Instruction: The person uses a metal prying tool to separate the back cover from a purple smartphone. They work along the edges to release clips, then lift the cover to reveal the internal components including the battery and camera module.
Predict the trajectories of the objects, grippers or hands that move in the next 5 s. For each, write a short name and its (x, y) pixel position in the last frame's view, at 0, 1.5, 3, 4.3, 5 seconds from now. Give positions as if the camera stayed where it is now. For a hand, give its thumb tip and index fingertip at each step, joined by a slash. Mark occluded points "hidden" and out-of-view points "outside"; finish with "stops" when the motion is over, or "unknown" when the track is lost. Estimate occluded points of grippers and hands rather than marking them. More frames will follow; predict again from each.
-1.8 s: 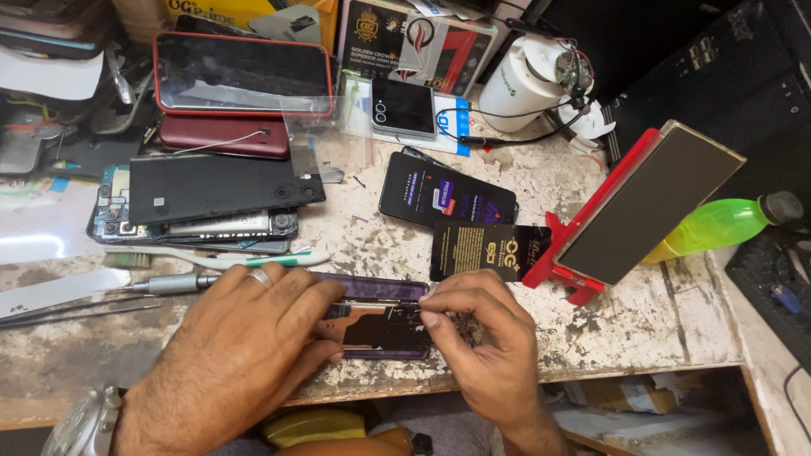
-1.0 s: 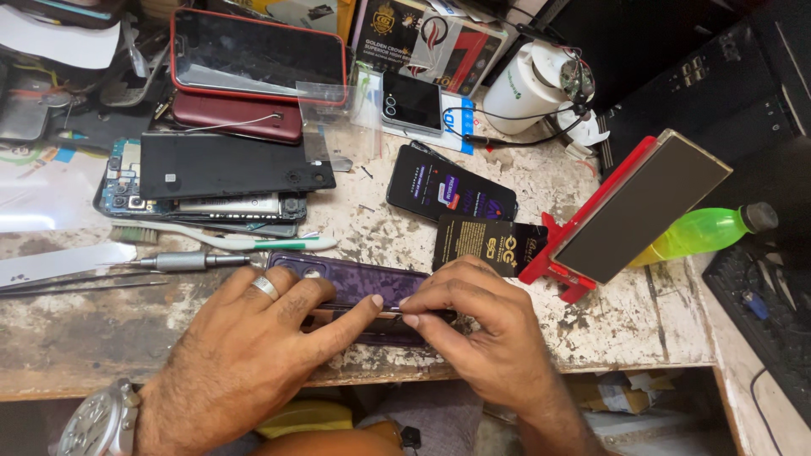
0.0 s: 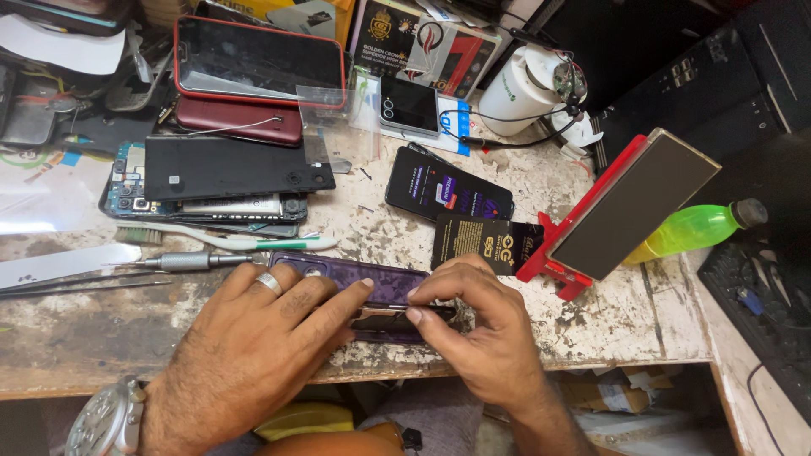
opened smartphone body with exposed black internals: (371, 319) (395, 321) (386, 319) (397, 319) (401, 319)
left hand: (342, 343)/(361, 283) (391, 325)/(389, 305) (381, 326)/(385, 275) (378, 337)/(390, 306) (380, 332)/(386, 305)
right hand: (415, 316)/(416, 303) (417, 313)/(419, 301) (415, 308)/(434, 297) (425, 311)/(435, 298) (421, 302)/(428, 286)

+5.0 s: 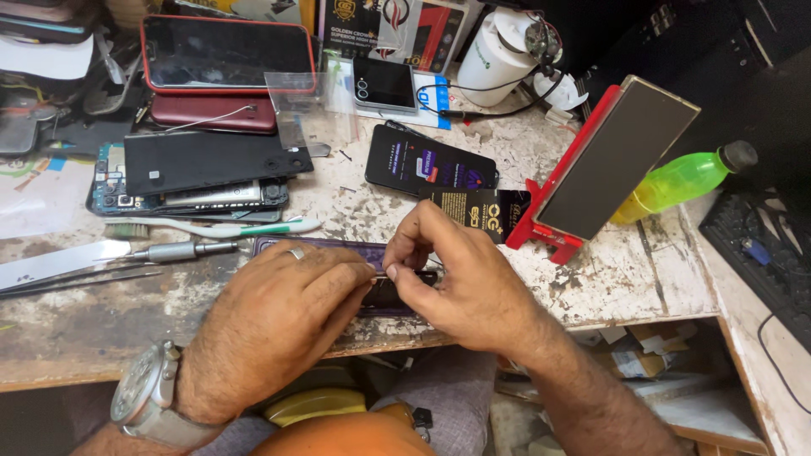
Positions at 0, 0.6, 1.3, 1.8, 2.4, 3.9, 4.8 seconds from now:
opened smartphone body with exposed black internals: (378, 289) (372, 287) (372, 285) (368, 280) (365, 281) (366, 275) (369, 282)
left hand: (358, 302)/(361, 276) (349, 308)/(363, 276) (362, 294)/(360, 265) (354, 284)/(356, 255) (347, 283)/(349, 258) (346, 280)/(351, 255) (356, 276)/(349, 264)
right hand: (398, 271)/(403, 255) (398, 279)/(403, 262) (401, 281)/(401, 263) (408, 272)/(405, 259) (542, 210)/(611, 178) (570, 210)/(599, 190) (393, 251)/(396, 246)

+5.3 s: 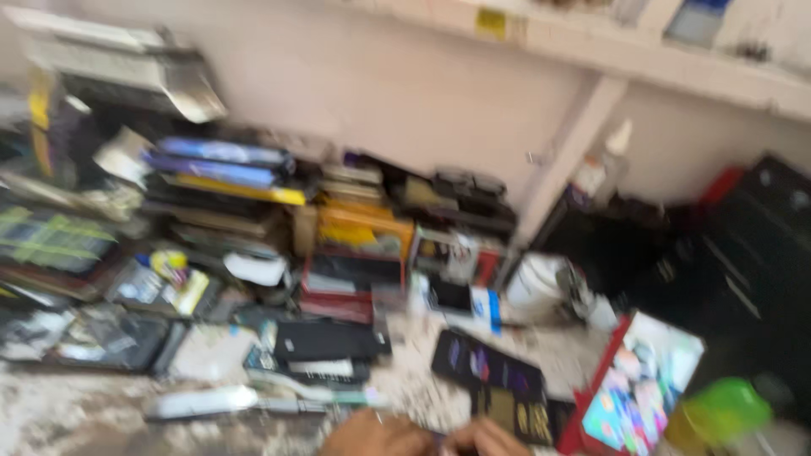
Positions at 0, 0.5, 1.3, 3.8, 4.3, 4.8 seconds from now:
right hand: (443, 430)/(447, 428) outside outside unknown

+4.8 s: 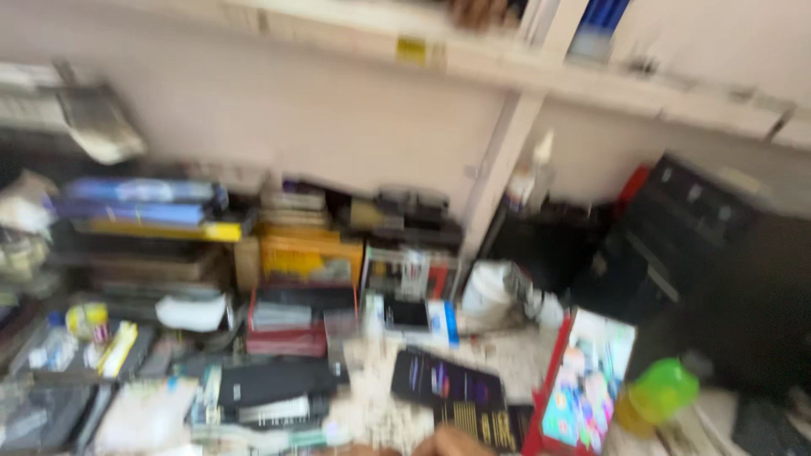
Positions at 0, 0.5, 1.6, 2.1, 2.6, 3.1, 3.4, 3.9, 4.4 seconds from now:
left hand: outside/(395, 432) outside outside outside outside outside outside outside outside

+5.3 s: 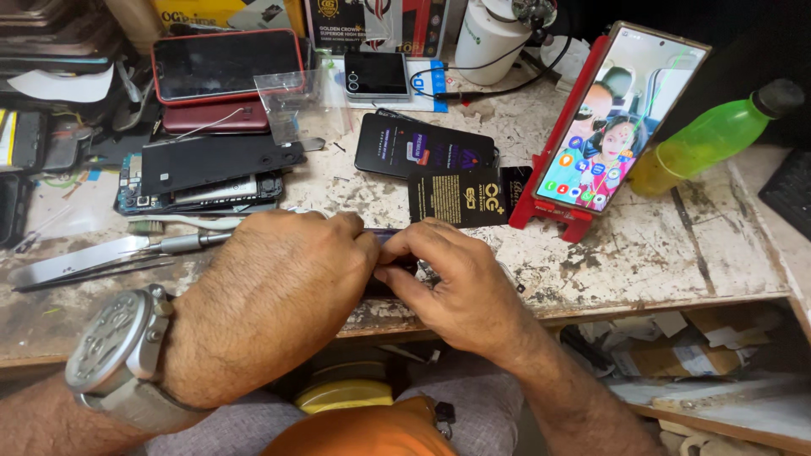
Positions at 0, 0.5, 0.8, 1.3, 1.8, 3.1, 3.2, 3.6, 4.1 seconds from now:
opened smartphone body with exposed black internals: (376, 277) (369, 275) (364, 278) (350, 279) (348, 281) (342, 274) stops
left hand: (342, 280)/(347, 262) (342, 276)/(355, 261) (340, 277)/(345, 267) (329, 286)/(341, 260) (329, 293)/(338, 261) (333, 279)/(333, 259) (332, 279)/(334, 260) (327, 279)/(331, 255) (324, 282)/(330, 258)
right hand: (385, 277)/(387, 256) (385, 277)/(385, 261) (384, 279)/(379, 262) (381, 277)/(373, 261) (379, 274)/(369, 260) (368, 264)/(373, 252) stops

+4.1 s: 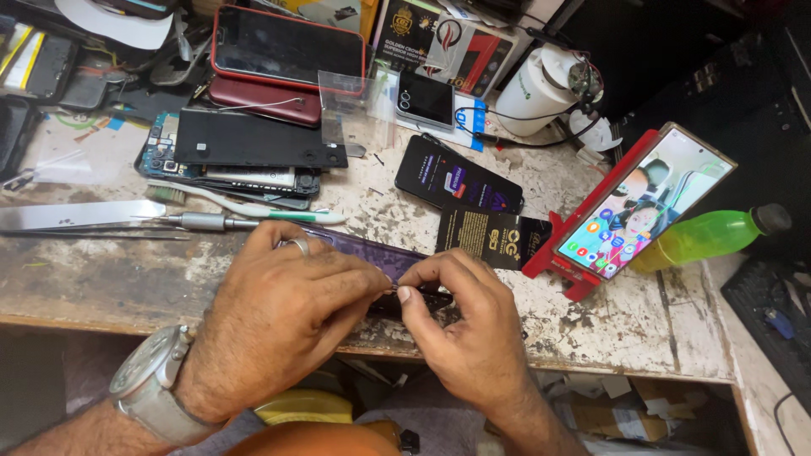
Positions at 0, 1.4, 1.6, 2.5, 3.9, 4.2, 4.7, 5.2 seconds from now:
opened smartphone body with exposed black internals: (383, 301) hidden hidden (379, 306) (390, 317) (386, 318) (384, 318) (396, 320)
left hand: (367, 309)/(380, 286) (367, 280)/(380, 261) (367, 275)/(380, 258) (370, 309)/(368, 279) (372, 321)/(373, 290) (371, 323)/(373, 292) (364, 333)/(388, 301) (360, 344)/(390, 307)
right hand: (408, 293)/(414, 286) (414, 261)/(418, 256) (421, 260)/(425, 252) (409, 303)/(401, 290) (420, 315)/(409, 301) (420, 318)/(407, 303) (407, 315)/(424, 314) (428, 314)/(428, 298)

